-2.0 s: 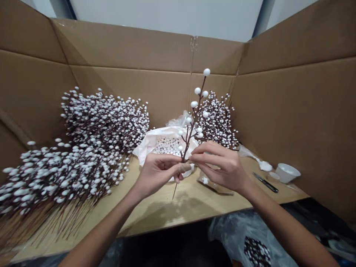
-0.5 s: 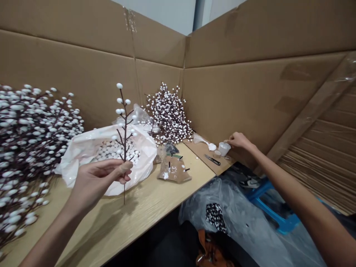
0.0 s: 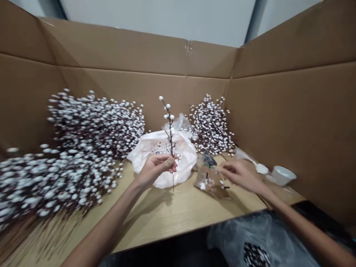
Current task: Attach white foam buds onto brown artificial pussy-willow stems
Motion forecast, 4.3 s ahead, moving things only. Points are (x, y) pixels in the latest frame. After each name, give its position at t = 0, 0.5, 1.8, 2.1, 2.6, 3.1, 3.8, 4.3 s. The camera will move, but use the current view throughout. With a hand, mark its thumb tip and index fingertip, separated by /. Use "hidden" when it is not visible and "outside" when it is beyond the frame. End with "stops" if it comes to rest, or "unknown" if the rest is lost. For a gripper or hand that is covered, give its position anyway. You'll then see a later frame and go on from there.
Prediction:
brown willow stem with white buds: (171, 141) (154, 141) (161, 146) stops
small black glue applicator stick: (226, 188) (226, 188) (226, 188) (226, 188) (226, 188) (226, 188) (226, 186) (228, 178)
left hand: (176, 160)/(178, 161) (157, 155)/(161, 151) (166, 168)/(168, 171) (166, 168)/(168, 172) (165, 169)/(167, 172) (164, 168)/(166, 170) (170, 171)/(169, 169) (170, 171)/(169, 170)
right hand: (217, 168)/(219, 176) (155, 171)/(159, 178) (160, 175)/(163, 181) (161, 176)/(164, 182) (162, 176)/(163, 182) (159, 180)/(156, 177) (228, 187)/(227, 186) (227, 177)/(230, 180)

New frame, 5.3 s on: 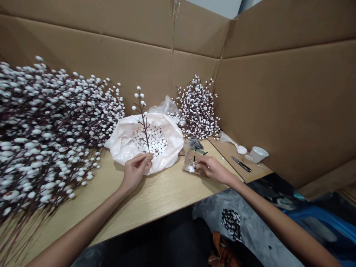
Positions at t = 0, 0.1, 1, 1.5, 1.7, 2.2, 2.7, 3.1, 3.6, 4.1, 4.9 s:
brown willow stem with white buds: (146, 131) (146, 131) (143, 132) (146, 133) (149, 134) (151, 133) stops
small black glue applicator stick: (196, 166) (196, 166) (168, 126) (156, 128) (159, 127) (158, 128) (157, 130) (157, 130) (158, 128) (204, 144) (212, 165)
right hand: (199, 165)/(196, 170) (199, 164)/(197, 170) (168, 125)/(170, 131) (158, 126)/(160, 128) (161, 126)/(162, 128) (162, 129)/(160, 127) (160, 133)/(156, 132) (160, 131)/(157, 131) (161, 126)/(160, 129) (205, 144)/(204, 144) (213, 163)/(213, 166)

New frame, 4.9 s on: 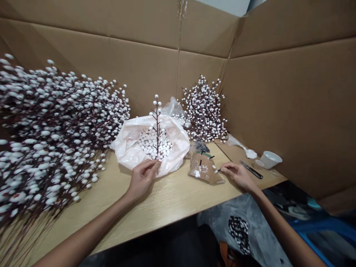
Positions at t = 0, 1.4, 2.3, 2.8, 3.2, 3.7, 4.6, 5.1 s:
brown willow stem with white buds: (158, 136) (146, 132) (172, 120) (174, 120) (177, 118) (172, 123) (150, 134) (151, 135)
white foam bud: hidden hidden hidden hidden hidden (160, 140) (148, 142) (149, 142)
left hand: (159, 165)/(162, 165) (153, 160)/(157, 161) (150, 156)/(146, 156) (156, 152)/(156, 153) (168, 150)/(170, 142) (162, 144)/(158, 136) (147, 144)/(146, 141) (148, 145)/(146, 141)
right hand: (221, 169)/(221, 171) (143, 140)/(146, 142) (169, 127)/(171, 131) (172, 126)/(173, 130) (174, 125)/(175, 128) (170, 128)/(171, 134) (156, 149)/(156, 147) (157, 150)/(156, 148)

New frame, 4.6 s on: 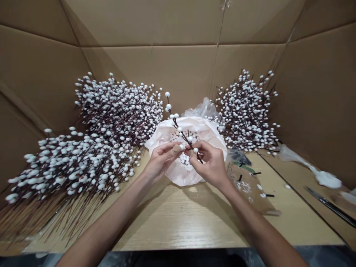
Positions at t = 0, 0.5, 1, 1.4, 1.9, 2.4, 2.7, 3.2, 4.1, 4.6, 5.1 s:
brown willow stem with white buds: (185, 137) (185, 139) (182, 139) (182, 140) (183, 138) (188, 133) (191, 131) (210, 125) (197, 136) (199, 135) (217, 121)
white foam bud: (182, 147) (183, 147) (182, 148) (181, 147) (181, 147) (177, 146) (179, 146) (188, 156) (143, 181) stops
left hand: (181, 149)/(179, 145) (182, 150)/(180, 145) (182, 150)/(179, 146) (183, 151)/(180, 147) (181, 150)/(178, 146) (174, 146)/(175, 143) (178, 146)/(177, 144) (189, 156)/(188, 152) (145, 182)/(148, 179) (143, 171)/(144, 166) (171, 117)/(168, 124)
right hand: (190, 155)/(189, 153) (190, 156)/(189, 154) (190, 156)/(186, 153) (188, 155)/(184, 152) (188, 154)/(187, 153) (191, 146)/(194, 148) (193, 144)/(195, 147) (208, 134)/(206, 137) (200, 144)/(197, 147) (202, 143)/(199, 146) (217, 132)/(214, 135)

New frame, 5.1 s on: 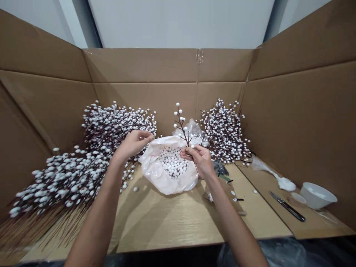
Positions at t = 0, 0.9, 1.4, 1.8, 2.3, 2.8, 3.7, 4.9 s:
brown willow stem with white buds: (187, 140) (182, 148) (176, 157) (179, 158) (181, 159) stops
small black glue applicator stick: (240, 200) (239, 200) (238, 200) (238, 199) (238, 190) (192, 172) (187, 171) (236, 200)
left hand: (157, 138)/(156, 143) (189, 185)/(190, 187) (187, 188)/(187, 189) (188, 191)/(188, 192) (189, 192)/(189, 193) (189, 193)/(190, 193) (189, 193)/(190, 194) (190, 195)/(190, 196)
right hand: (186, 148)/(186, 150) (203, 177)/(197, 169) (242, 198)/(239, 195) (240, 198)/(242, 202) (239, 191)/(242, 195) (200, 173)/(197, 174) (198, 173)/(194, 173) (241, 198)/(238, 201)

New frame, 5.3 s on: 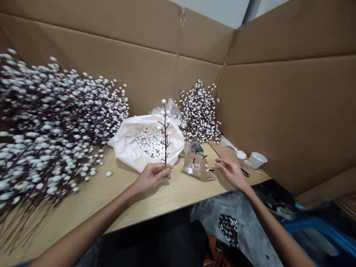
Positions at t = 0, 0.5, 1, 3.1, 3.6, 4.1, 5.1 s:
brown willow stem with white buds: (166, 139) (160, 125) (151, 105) (206, 69) (188, 66) (168, 55) (149, 67)
white foam bud: hidden hidden hidden hidden (157, 81) (156, 79) (150, 80)
left hand: (174, 170)/(172, 171) (171, 162)/(173, 162) (166, 142)/(165, 151) unknown
right hand: (217, 163)/(213, 162) (168, 140)/(164, 136) (148, 120)/(151, 123) (205, 85)/(205, 84) (189, 81)/(188, 83) (171, 79)/(170, 83) (164, 99)/(159, 92)

